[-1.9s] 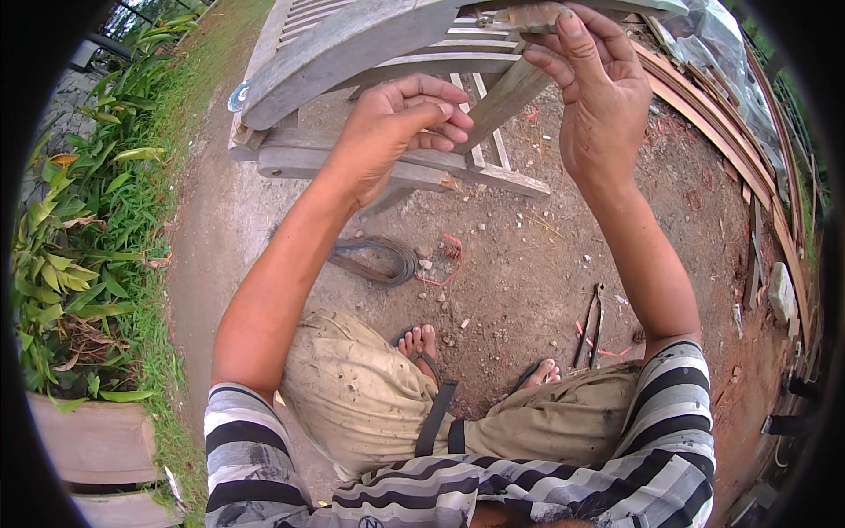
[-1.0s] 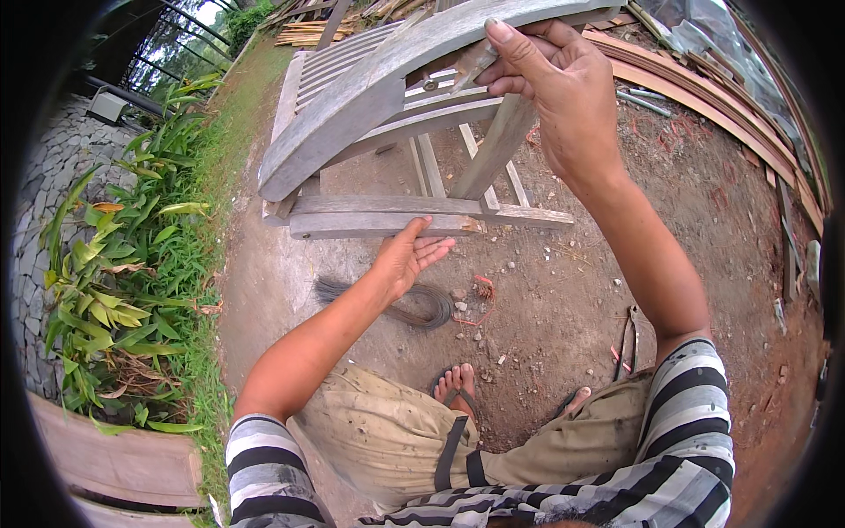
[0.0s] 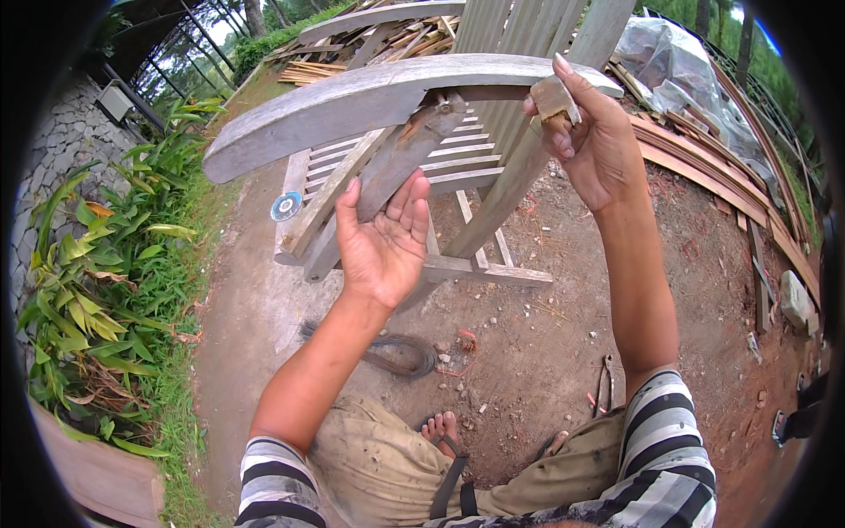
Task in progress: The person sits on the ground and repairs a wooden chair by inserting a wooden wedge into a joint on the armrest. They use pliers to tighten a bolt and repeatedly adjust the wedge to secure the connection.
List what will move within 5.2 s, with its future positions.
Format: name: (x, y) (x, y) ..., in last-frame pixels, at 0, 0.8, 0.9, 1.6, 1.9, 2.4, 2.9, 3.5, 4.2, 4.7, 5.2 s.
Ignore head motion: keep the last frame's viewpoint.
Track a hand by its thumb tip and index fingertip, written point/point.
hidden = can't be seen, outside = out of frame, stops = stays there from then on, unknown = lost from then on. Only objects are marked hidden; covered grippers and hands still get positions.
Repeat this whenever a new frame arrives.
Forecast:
small broken wooden wedge: (552, 100) (531, 139) (523, 132) (477, 106) (471, 109) (484, 105) (507, 98) (496, 103) (500, 103) (458, 122) (443, 118)
gray wooden support strut with broken end: (385, 176) (382, 184) (382, 184) (367, 195) (368, 195) (369, 196) (371, 196) (371, 196) (381, 189) (382, 191) (373, 195)
left hand: (355, 180)/(396, 162) (363, 176)/(411, 163) (363, 177)/(411, 163) (373, 179)/(422, 170) (376, 179)/(425, 168) (378, 180)/(424, 171) (379, 181)/(426, 171) (376, 181)/(419, 174) (371, 183)/(418, 171) stops
right hand: (566, 61)/(542, 88) (554, 100)/(533, 96) (550, 101)/(534, 92) (500, 102)/(519, 79) (495, 107)/(491, 87) (503, 113)/(506, 83) (529, 89)/(527, 81) (515, 114)/(533, 96) (515, 111)/(535, 96) (483, 129)/(488, 105) (474, 114)/(471, 97)

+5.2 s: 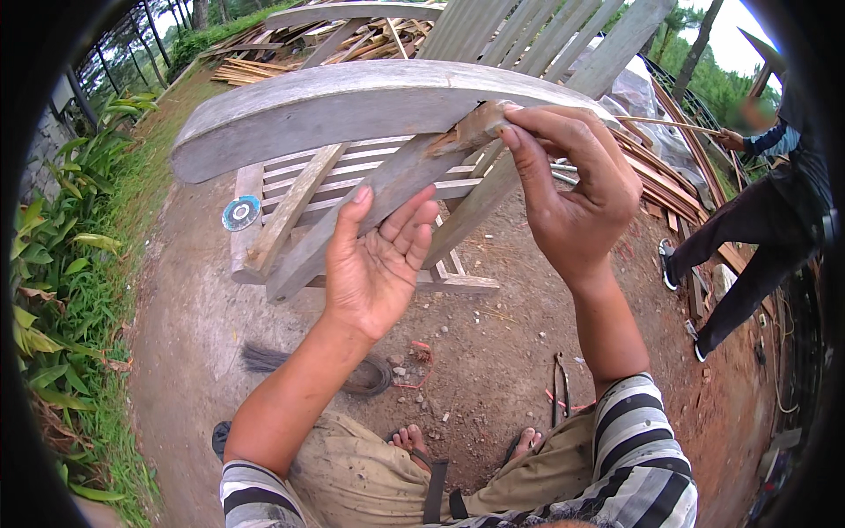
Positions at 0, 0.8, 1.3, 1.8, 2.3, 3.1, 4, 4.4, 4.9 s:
gray wooden support strut with broken end: (372, 202) (371, 202) (371, 202) (373, 190) (377, 181) (369, 185) (363, 192) (368, 191) (374, 190)
curved gray wooden chair armrest: (385, 98) (385, 98) (385, 98) (388, 97) (387, 99) (372, 95) (364, 96) (365, 98) (372, 102)
left hand: (357, 187)/(405, 182) (358, 189)/(404, 180) (400, 212)/(432, 215) (340, 134)/(343, 168) (366, 117)/(365, 158) (330, 127)/(344, 152) (330, 127)/(333, 152) (325, 127)/(339, 155) (335, 129)/(350, 170)
right hand: (509, 128)/(516, 111) (494, 131)/(508, 122) (486, 134)/(506, 116) (479, 126)/(498, 111) (480, 130)/(495, 118) (472, 135)/(497, 115) (464, 132)/(489, 112) (466, 130)/(487, 112) (473, 130)/(492, 114)

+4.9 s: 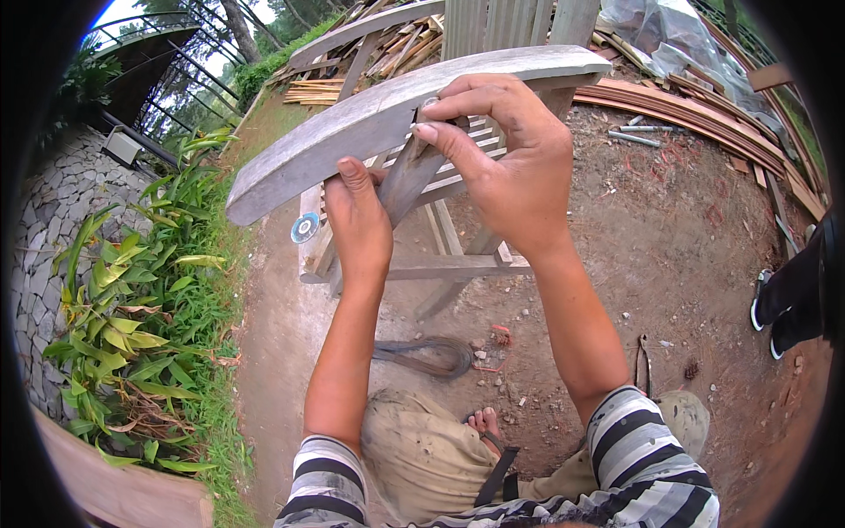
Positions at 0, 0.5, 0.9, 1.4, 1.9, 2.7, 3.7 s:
small broken wooden wedge: (420, 127) (489, 76) (484, 126) (469, 134) (471, 136) (465, 142) (445, 129)
gray wooden support strut with broken end: (395, 195) (414, 206) (417, 199) (417, 201) (418, 202) (422, 201) (387, 200)
curved gray wooden chair armrest: (389, 114) (385, 125) (394, 118) (394, 118) (391, 121) (388, 121) (400, 83)
left hand: (336, 158)/(380, 179) (352, 160)/(404, 189) (357, 158)/(400, 183) (359, 158)/(404, 186) (359, 157)/(407, 188) (360, 154)/(408, 181) (322, 117)/(375, 117)
right hand: (431, 130)/(437, 111) (519, 84)/(537, 54) (504, 124)/(516, 105) (488, 125)/(495, 110) (489, 129)/(495, 114) (474, 139)/(487, 121) (423, 164)/(451, 99)

